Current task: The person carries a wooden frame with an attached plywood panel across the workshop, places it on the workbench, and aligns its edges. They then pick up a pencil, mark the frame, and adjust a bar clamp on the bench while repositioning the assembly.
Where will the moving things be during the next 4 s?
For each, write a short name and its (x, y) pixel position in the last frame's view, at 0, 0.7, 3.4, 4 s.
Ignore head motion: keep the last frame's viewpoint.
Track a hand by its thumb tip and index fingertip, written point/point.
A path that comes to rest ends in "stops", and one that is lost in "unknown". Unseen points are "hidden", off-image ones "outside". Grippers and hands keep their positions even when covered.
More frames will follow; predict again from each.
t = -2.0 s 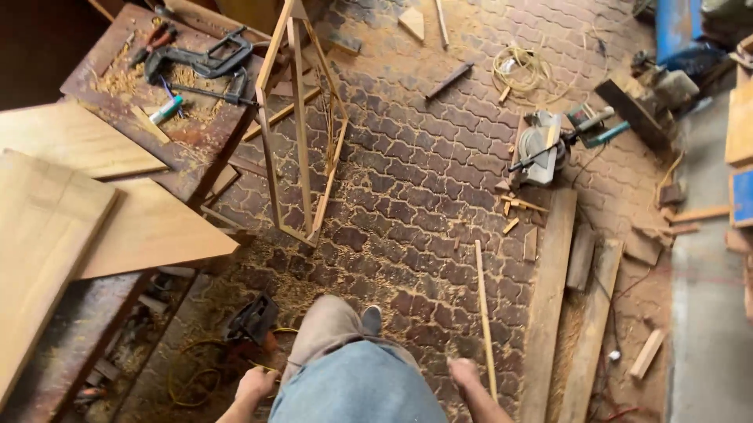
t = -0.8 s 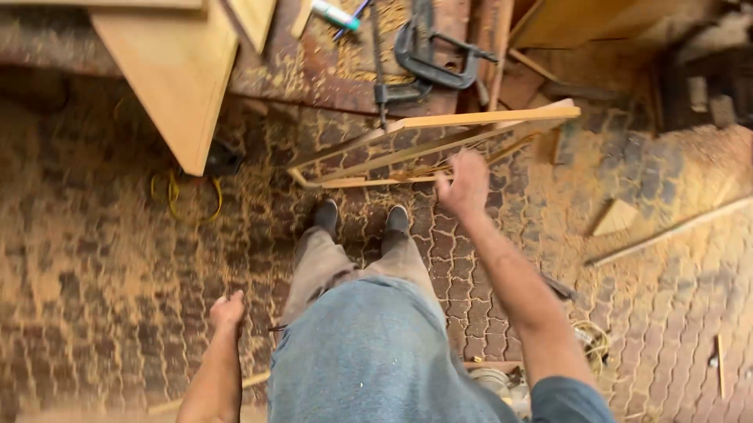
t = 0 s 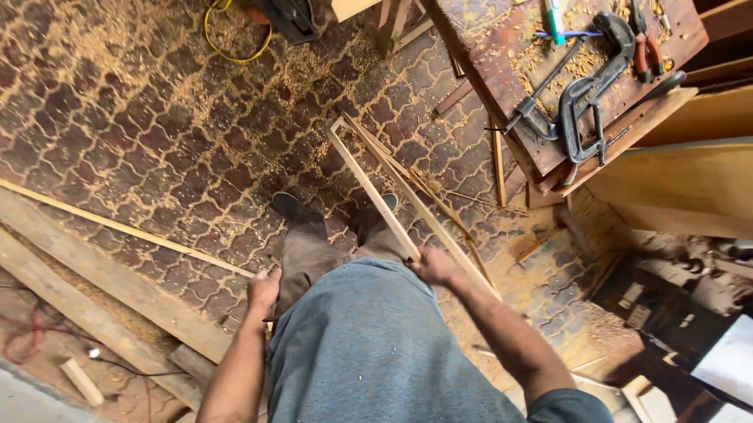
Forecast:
pentagonal wooden frame: (429, 217) (382, 209) hidden outside
left hand: (279, 269)/(273, 279) (195, 265)/(196, 269) unknown
right hand: (410, 265)/(414, 263) (325, 229)/(338, 233) unknown

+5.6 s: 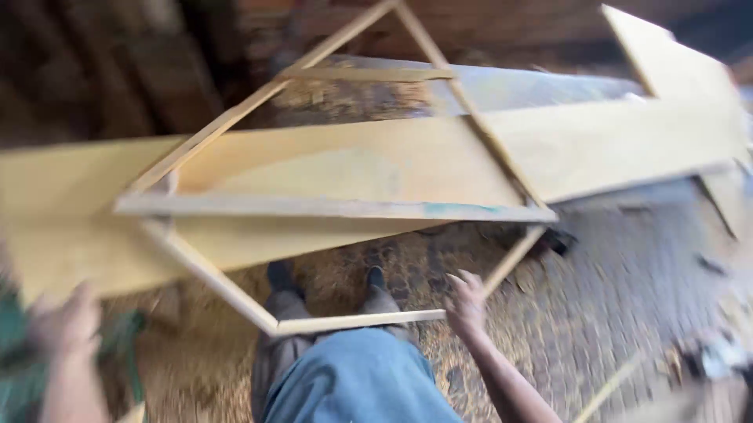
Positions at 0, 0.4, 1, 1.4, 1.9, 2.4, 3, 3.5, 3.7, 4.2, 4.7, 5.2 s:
pentagonal wooden frame: (341, 202) (341, 202) (341, 202) (341, 202) (451, 211) (383, 192) (359, 175) (356, 164) stops
long plywood board: (435, 170) (454, 151) (480, 167) (497, 166) (492, 178) stops
right hand: (449, 293)/(448, 277) (404, 229)/(402, 232) (465, 222)/(455, 234) (493, 219)/(484, 223) (539, 292)/(549, 299) (494, 276)/(493, 274) (483, 271)/(486, 260) (428, 312)/(425, 320) (403, 324)/(404, 326) (427, 346)/(430, 337) (447, 407)/(443, 408) (491, 377)/(488, 375)

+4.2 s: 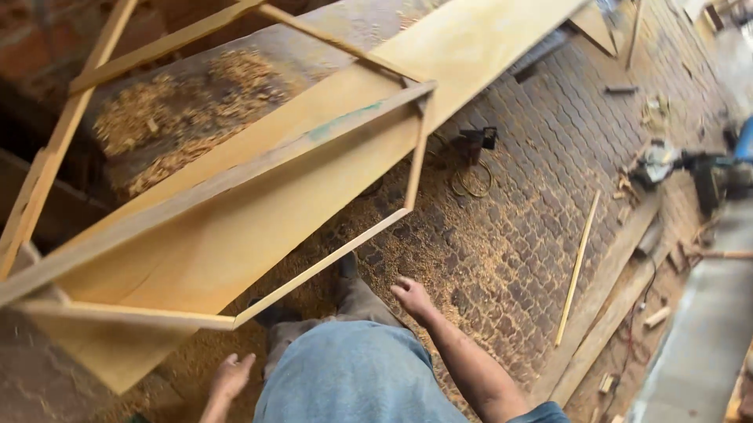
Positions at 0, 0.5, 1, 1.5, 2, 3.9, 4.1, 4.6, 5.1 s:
pentagonal wooden frame: (235, 170) (235, 170) (235, 170) (235, 170) (235, 170) (235, 170) (235, 170) (282, 128) (298, 127)
long plywood board: (365, 123) (365, 123) (365, 123) (365, 123) (441, 67) (419, 92) stops
left hand: (255, 352)/(237, 355) (381, 284)/(369, 293) (480, 186)/(469, 188) (483, 46)/(469, 43) (448, 6)/(426, 4) (532, 94)/(522, 100) (513, 162)/(508, 170) (507, 243)/(509, 249) (433, 270)/(438, 282)
right hand: (393, 288)/(395, 279) (449, 327)/(447, 330) (474, 282)/(472, 282) (515, 197)/(511, 199) (545, 54)/(536, 61) (519, 59)/(515, 58) (499, 90)/(490, 86) (458, 206)/(434, 199) (430, 201)/(410, 198)

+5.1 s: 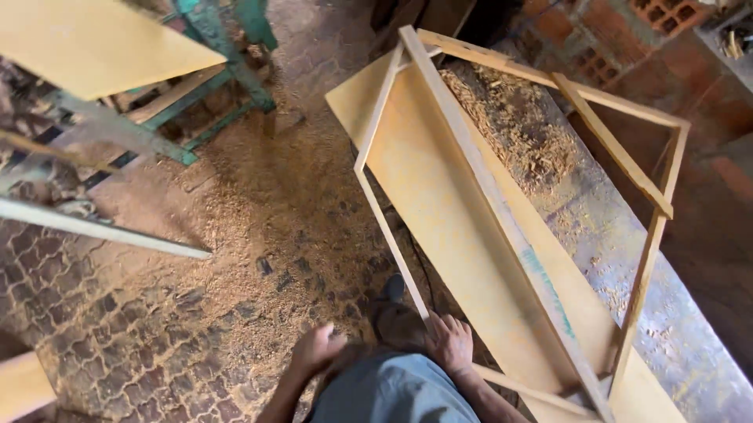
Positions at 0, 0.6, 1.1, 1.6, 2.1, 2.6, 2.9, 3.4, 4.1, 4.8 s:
pentagonal wooden frame: (506, 217) (501, 202) (508, 200) (525, 189) (524, 189) (529, 202) (528, 207) (495, 174) (492, 177) (500, 187)
left hand: (342, 331)/(327, 337) (369, 172)/(354, 183) (376, 157)/(365, 164) (393, 155)/(385, 160) (390, 157)/(381, 164) (392, 157)/(384, 164) (391, 161)/(383, 159) (387, 161)/(372, 166) (383, 160)/(372, 167) (381, 158)/(374, 168)
right hand: (424, 335)/(429, 308) (433, 337)/(446, 326) (447, 336)/(459, 335) (474, 331)/(483, 329) (473, 335)/(483, 330) (478, 333)/(487, 330) (478, 332)/(487, 326) (486, 332)/(489, 330) (486, 335)/(492, 333) (481, 327)/(488, 324)

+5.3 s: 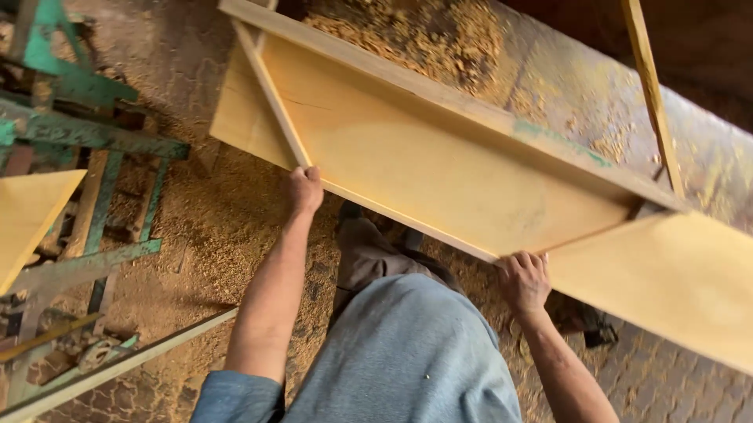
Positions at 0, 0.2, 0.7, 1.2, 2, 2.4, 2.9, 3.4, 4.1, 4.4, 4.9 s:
pentagonal wooden frame: (459, 103) (456, 102) (428, 96) (398, 85) (408, 82) (421, 83) (432, 88) (424, 78) (434, 85) (439, 90) (423, 84)
left hand: (313, 166)/(314, 178) (311, 165)/(314, 178) (311, 161)/(316, 175) (309, 161)/(310, 179) (319, 161)/(316, 173) (330, 163)/(327, 182) (341, 178)/(338, 186) (330, 177)/(320, 186) (325, 168)/(323, 183) stops
right hand: (500, 266)/(504, 260) (498, 267)/(504, 259) (490, 265)/(501, 257) (482, 260)/(496, 250) (488, 261)/(502, 255) (499, 267)/(515, 263) (508, 267)/(523, 261) (507, 266)/(524, 261) (500, 267)/(512, 261) (502, 267)/(514, 261) (490, 267)/(510, 258)

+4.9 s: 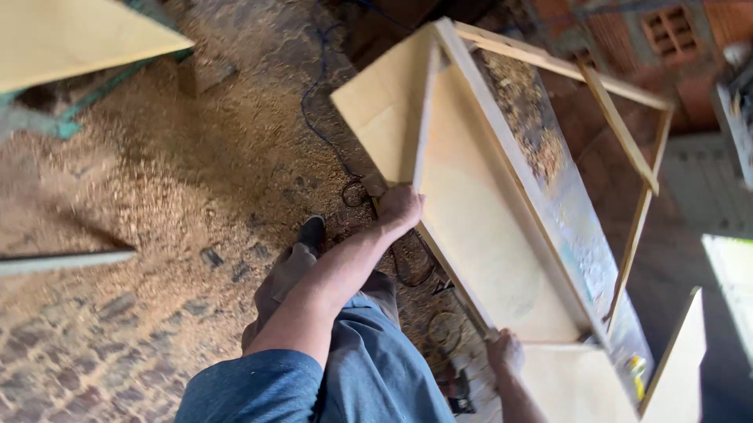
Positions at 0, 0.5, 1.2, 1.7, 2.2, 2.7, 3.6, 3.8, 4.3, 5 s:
pentagonal wooden frame: (527, 182) (522, 178) (549, 223) (545, 230) (550, 216) (551, 225) (537, 205) (530, 195) (514, 174) (517, 169)
left hand: (422, 194)/(409, 204) (424, 195)/(406, 207) (415, 197)/(409, 199) (417, 196)/(410, 201) (426, 201)/(412, 200) (417, 198)/(401, 200) (414, 192)/(405, 203) (412, 189)/(404, 199) (413, 186)/(396, 191) (412, 189)/(398, 189)
right hand: (484, 335)/(499, 334) (460, 312)/(481, 296) (498, 345)/(505, 340) (498, 342)/(503, 340) (501, 342)/(502, 344) (500, 349)/(504, 346) (492, 335)/(500, 335) (487, 332)/(496, 330) (453, 285)/(463, 280) (459, 276)/(462, 275)

